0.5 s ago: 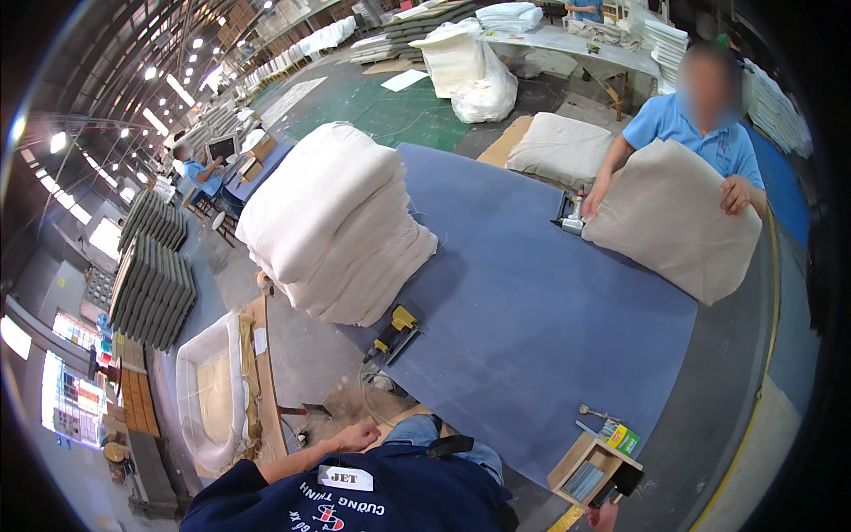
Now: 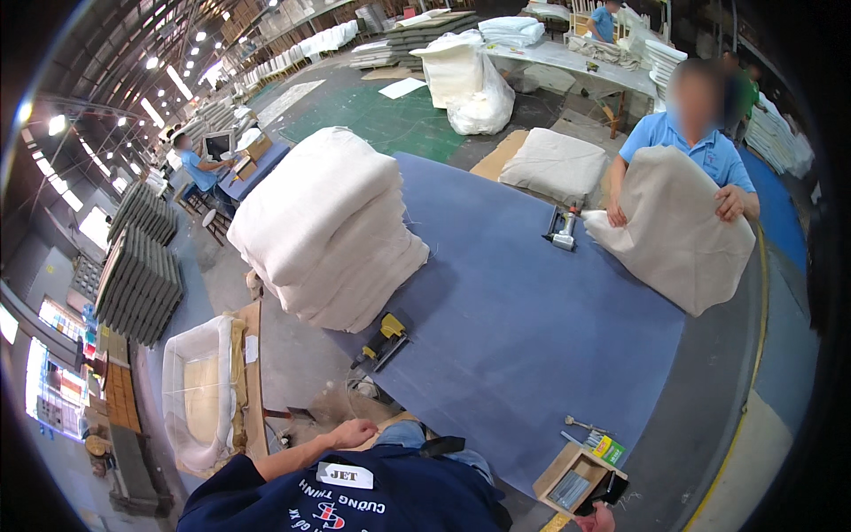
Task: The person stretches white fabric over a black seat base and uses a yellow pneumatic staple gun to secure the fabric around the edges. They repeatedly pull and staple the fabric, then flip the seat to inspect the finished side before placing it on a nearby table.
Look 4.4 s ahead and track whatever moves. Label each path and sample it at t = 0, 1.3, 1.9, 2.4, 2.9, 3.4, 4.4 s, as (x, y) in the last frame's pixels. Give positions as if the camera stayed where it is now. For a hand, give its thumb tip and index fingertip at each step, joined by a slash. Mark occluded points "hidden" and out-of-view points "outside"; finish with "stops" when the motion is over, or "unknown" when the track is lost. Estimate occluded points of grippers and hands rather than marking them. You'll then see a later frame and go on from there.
black handheld device: (606, 492) (640, 389) (639, 305) (756, 305) stops
left hand: (373, 431)/(375, 430) (385, 422)/(390, 420) (365, 428)/(370, 425) (381, 421)/(386, 420) (426, 438)/(424, 438) (431, 442)/(427, 439) (420, 445)/(419, 443)
right hand: (586, 506)/(591, 503) (651, 402)/(649, 401) (654, 320)/(653, 322) (597, 308)/(599, 305) (441, 437)/(443, 426) (447, 449)/(453, 422) (449, 463)/(450, 457)

